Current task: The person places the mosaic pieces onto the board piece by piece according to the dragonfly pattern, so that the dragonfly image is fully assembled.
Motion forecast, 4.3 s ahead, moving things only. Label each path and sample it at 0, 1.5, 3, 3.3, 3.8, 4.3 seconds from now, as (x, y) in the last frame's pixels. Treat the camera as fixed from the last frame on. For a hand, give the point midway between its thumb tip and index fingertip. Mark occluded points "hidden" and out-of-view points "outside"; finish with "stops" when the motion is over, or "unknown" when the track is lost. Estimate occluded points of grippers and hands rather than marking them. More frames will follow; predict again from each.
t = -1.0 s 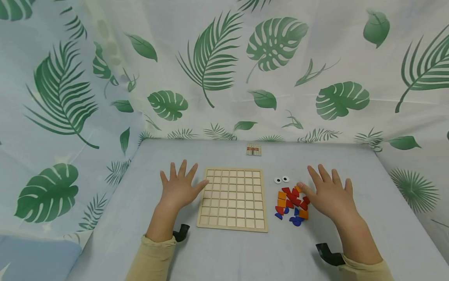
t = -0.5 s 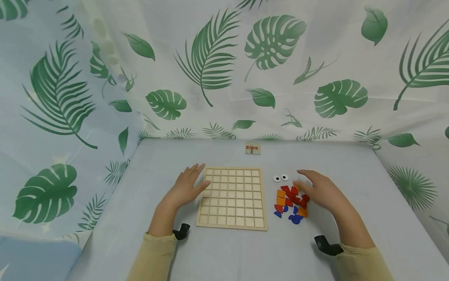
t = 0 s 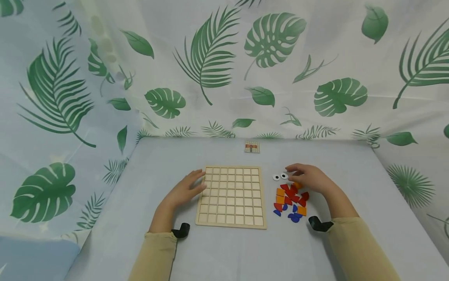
white eye tile: (284, 176) (284, 176) (239, 171) (230, 175) (225, 175) (224, 175)
left hand: (213, 178) (211, 191) stops
right hand: (293, 174) (290, 176) (246, 172) (237, 176) (231, 176) (230, 175)

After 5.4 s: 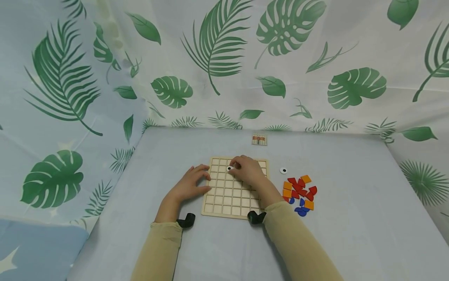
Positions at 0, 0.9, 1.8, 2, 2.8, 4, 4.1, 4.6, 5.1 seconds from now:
white eye tile: (283, 170) (283, 170) (282, 169) (282, 170) (282, 170) (282, 170) (282, 170) (281, 166) (270, 165)
right hand: (237, 167) (287, 164) (288, 170) (287, 169) (288, 170) (288, 170) (288, 170) (287, 167) (276, 166)

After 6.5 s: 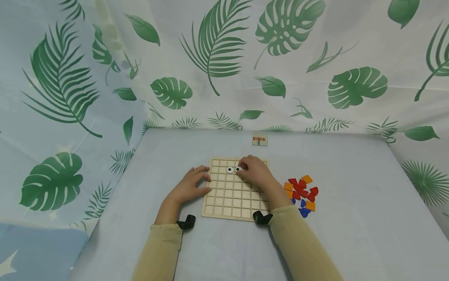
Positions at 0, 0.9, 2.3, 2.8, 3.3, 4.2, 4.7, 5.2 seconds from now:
right hand: (245, 170) (245, 170) (308, 175) (321, 189) stops

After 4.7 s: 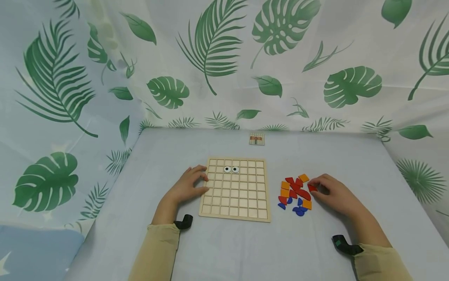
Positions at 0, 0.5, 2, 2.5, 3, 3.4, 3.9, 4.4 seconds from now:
red quarter-circle tile: (312, 187) (312, 187) (257, 170) (242, 171) (235, 175) stops
right hand: (316, 188) (317, 188) (262, 171) (247, 173) (239, 177) (239, 176) (239, 176) (256, 172)

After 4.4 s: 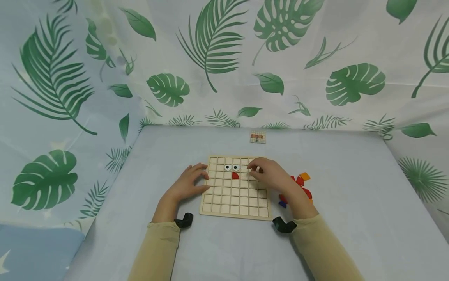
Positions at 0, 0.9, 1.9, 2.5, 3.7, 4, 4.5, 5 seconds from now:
right hand: (257, 171) (309, 179) (307, 181) (310, 183) stops

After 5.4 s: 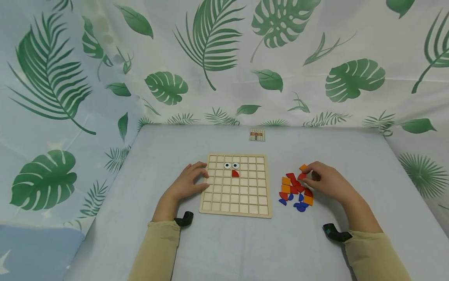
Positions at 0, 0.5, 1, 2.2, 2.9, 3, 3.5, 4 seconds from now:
red quarter-circle tile: (302, 177) (271, 167) (243, 169) (227, 172) stops
right hand: (308, 178) (279, 169) (251, 169) (235, 173) (234, 172) (234, 172) (246, 166) (283, 167)

